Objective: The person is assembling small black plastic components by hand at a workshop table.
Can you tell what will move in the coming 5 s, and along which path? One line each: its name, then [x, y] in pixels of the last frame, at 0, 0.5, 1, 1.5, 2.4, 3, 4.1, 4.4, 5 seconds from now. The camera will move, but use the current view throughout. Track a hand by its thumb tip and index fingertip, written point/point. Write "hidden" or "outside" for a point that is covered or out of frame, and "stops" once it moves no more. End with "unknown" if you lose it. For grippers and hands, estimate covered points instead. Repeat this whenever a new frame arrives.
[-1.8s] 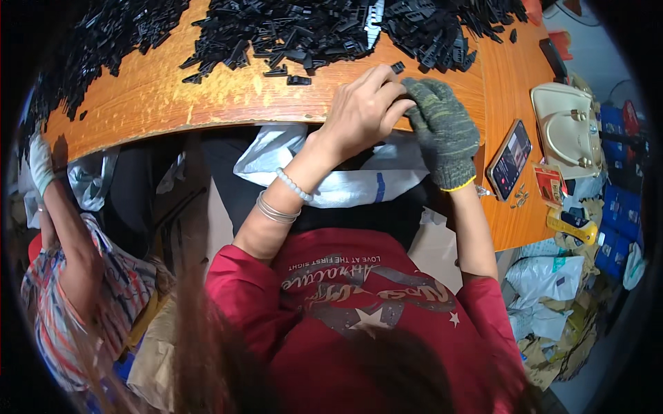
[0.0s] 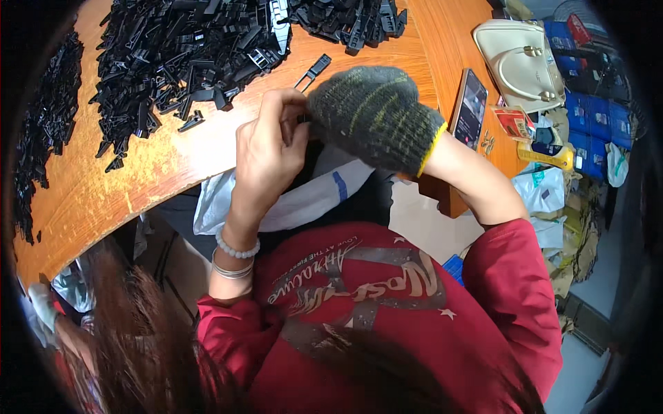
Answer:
black plastic latch with wire loop: hidden [368, 119] [375, 128] [353, 123] hidden hidden hidden hidden hidden
black plastic latch with wire loop: [314, 71] [314, 71] [314, 71] [314, 71] [341, 106] [331, 112] [343, 107] [356, 112] [383, 125]
small black plastic clip base: hidden hidden hidden hidden [199, 112] hidden [326, 106] [330, 112] [339, 126]
left hand: [299, 125]/[297, 99] [318, 126]/[310, 100] [359, 128]/[338, 117] [304, 90]/[291, 91] [222, 101]/[201, 107] [247, 131]/[239, 124] [320, 110]/[320, 102] [316, 117]/[316, 108] [328, 129]/[337, 122]
right hand: [319, 127]/[321, 112] [379, 125]/[366, 103] [378, 137]/[364, 114] [371, 129]/[362, 109] [350, 123]/[331, 95] [340, 131]/[332, 111] [347, 118]/[346, 95] [322, 123]/[334, 107] [384, 134]/[372, 111]

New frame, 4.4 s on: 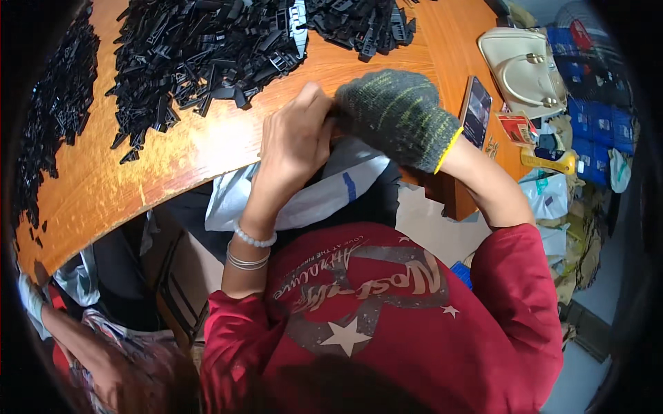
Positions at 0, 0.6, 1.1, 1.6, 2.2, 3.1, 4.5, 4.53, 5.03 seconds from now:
black plastic latch with wire loop: [369, 119] [399, 135] [376, 156] hidden hidden hidden hidden hidden hidden
black plastic latch with wire loop: hidden hidden hidden hidden [384, 87] [366, 91] [348, 106] [347, 106] [356, 110]
small black plastic clip base: [345, 114] [354, 127] hidden hidden hidden hidden hidden hidden hidden
small black plastic clip base: hidden hidden hidden hidden hidden [303, 101] [319, 108] stops
left hand: [331, 119]/[332, 110] [345, 129]/[352, 123] [351, 143]/[337, 138] [376, 54]/[353, 53] [335, 112]/[322, 117] [304, 113]/[298, 109] [323, 112]/[314, 103] [323, 112]/[315, 103] [315, 121]/[315, 109]
right hand: [338, 124]/[349, 110] [396, 136]/[386, 114] [373, 162]/[364, 139] [383, 150]/[373, 138] [373, 109]/[357, 99] [368, 124]/[350, 111] [365, 127]/[349, 115] [363, 127]/[348, 114] [337, 125]/[335, 109]

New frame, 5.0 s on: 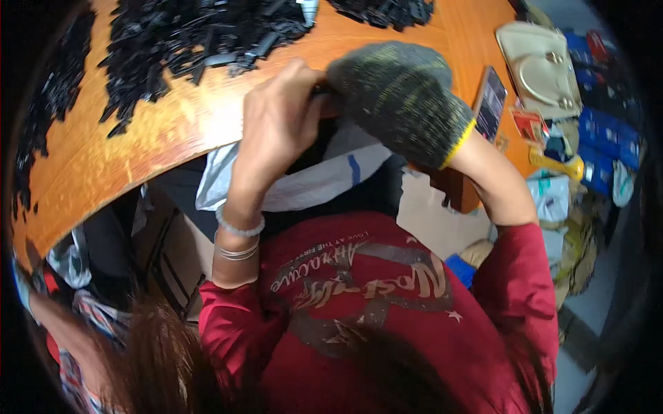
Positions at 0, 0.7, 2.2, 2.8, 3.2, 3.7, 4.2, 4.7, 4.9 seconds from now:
black plastic latch with wire loop: [365, 88] [380, 96] hidden hidden hidden hidden hidden hidden hidden
black plastic latch with wire loop: hidden hidden hidden [356, 86] [357, 75] [359, 76] [373, 83] [373, 86] [379, 88]
small black plastic clip base: hidden hidden hidden hidden hidden [315, 67] [341, 81] [350, 86] [350, 88]
left hand: [321, 97]/[321, 84] [340, 96]/[340, 89] [379, 15]/[362, 13] [331, 73]/[320, 81] [254, 64]/[236, 54] [320, 86]/[297, 87] [334, 88]/[329, 75] [344, 88]/[340, 79] [345, 94]/[345, 82]
right hand: [345, 102]/[343, 84] [401, 106]/[387, 82] [391, 111]/[377, 93] [369, 102]/[367, 78] [366, 100]/[357, 83] [360, 103]/[358, 75] [378, 103]/[374, 76] [386, 101]/[376, 82] [378, 98]/[374, 80]

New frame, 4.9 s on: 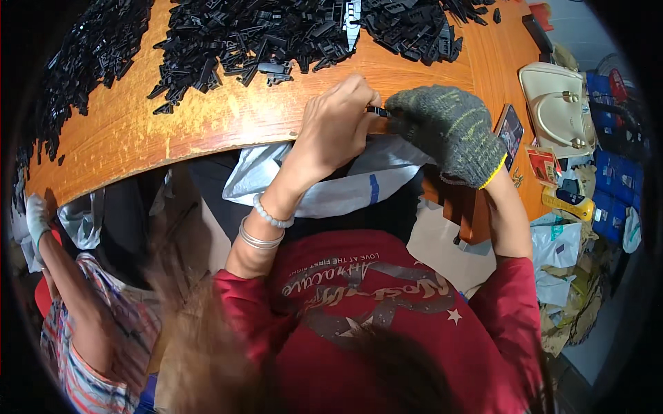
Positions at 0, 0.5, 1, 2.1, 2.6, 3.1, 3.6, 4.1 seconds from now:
black plastic latch with wire loop: [403, 114] [416, 123] [430, 132] hidden hidden hidden hidden hidden
black plastic latch with wire loop: hidden hidden hidden hidden [401, 120] [398, 115] [403, 108] [414, 110]
small black plastic clip base: [377, 111] [374, 110] [399, 134] hidden hidden hidden hidden hidden
small black plastic clip base: hidden [352, 84] [352, 84] [352, 84] [352, 84] [362, 85] [368, 96] [378, 102]
left hand: [372, 116]/[373, 105] [373, 117]/[377, 107] [391, 125]/[393, 117] [401, 46]/[389, 47] [379, 119]/[380, 112] [355, 87]/[348, 76] [365, 99]/[359, 88] [370, 101]/[367, 91]
right hand: [401, 123]/[399, 106] [385, 121]/[396, 114] [432, 140]/[416, 124] [411, 156]/[403, 146] [408, 137]/[405, 114] [398, 134]/[398, 115] [399, 133]/[399, 112] [418, 130]/[407, 113]

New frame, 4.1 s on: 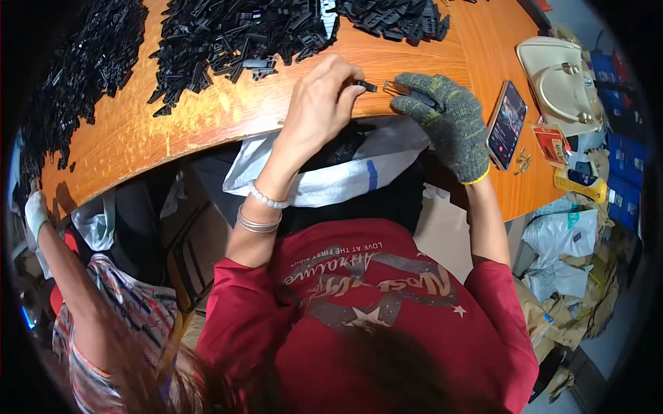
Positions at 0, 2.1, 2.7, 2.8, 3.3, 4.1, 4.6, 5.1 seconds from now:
black plastic latch with wire loop: [408, 93] [418, 116] hidden hidden hidden hidden hidden hidden
black plastic latch with wire loop: hidden hidden hidden hidden [394, 68] [396, 87] [408, 96] [422, 106]
left hand: [362, 87]/[357, 78] [398, 110]/[386, 114] [391, 46]/[391, 45] [383, 68]/[382, 67] [325, 38]/[298, 43] [364, 89]/[353, 85] [365, 95]/[362, 85] [367, 96]/[362, 88]
right hand: [414, 113]/[401, 96] [421, 128]/[409, 111] [404, 142]/[397, 131] [414, 123]/[406, 115] [399, 101]/[398, 70] [406, 106]/[397, 88] [396, 97]/[395, 83] [376, 104]/[387, 87]

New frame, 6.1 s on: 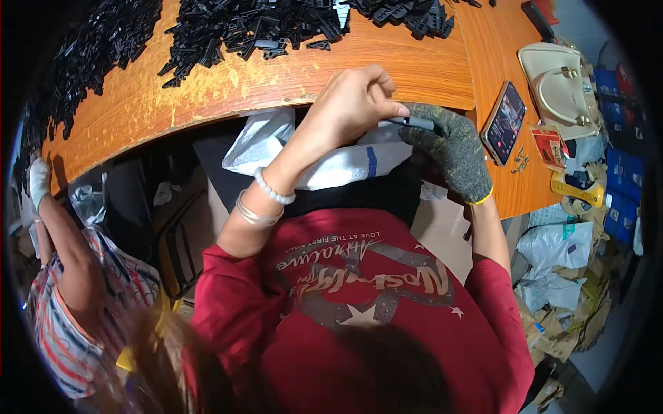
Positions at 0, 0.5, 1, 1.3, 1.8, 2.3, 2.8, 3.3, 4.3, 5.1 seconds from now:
black plastic latch with wire loop: hidden hidden [416, 66] [411, 61] [408, 78] [398, 78] [393, 88] [391, 88] [385, 86] [401, 106]
small black plastic clip base: [319, 46] [319, 46] [319, 46] [338, 57] [368, 77] [369, 81] [368, 83] [366, 84] [361, 85] [376, 110]
left hand: [403, 109]/[385, 98] [427, 40]/[407, 33] [414, 75]/[406, 96] [339, 50]/[321, 49] [365, 82]/[362, 76] [368, 89]/[368, 83] [364, 88]/[370, 76] [354, 94]/[354, 84] [348, 90]/[347, 82] [375, 96]/[364, 103]
right hand: [411, 137]/[408, 115] [421, 140]/[411, 127] [418, 88]/[408, 68] [407, 79]/[400, 67] [413, 98]/[412, 78] [413, 97]/[408, 76] [420, 107]/[406, 91] [380, 96]/[378, 83] [387, 101]/[387, 84] [405, 118]/[393, 100]

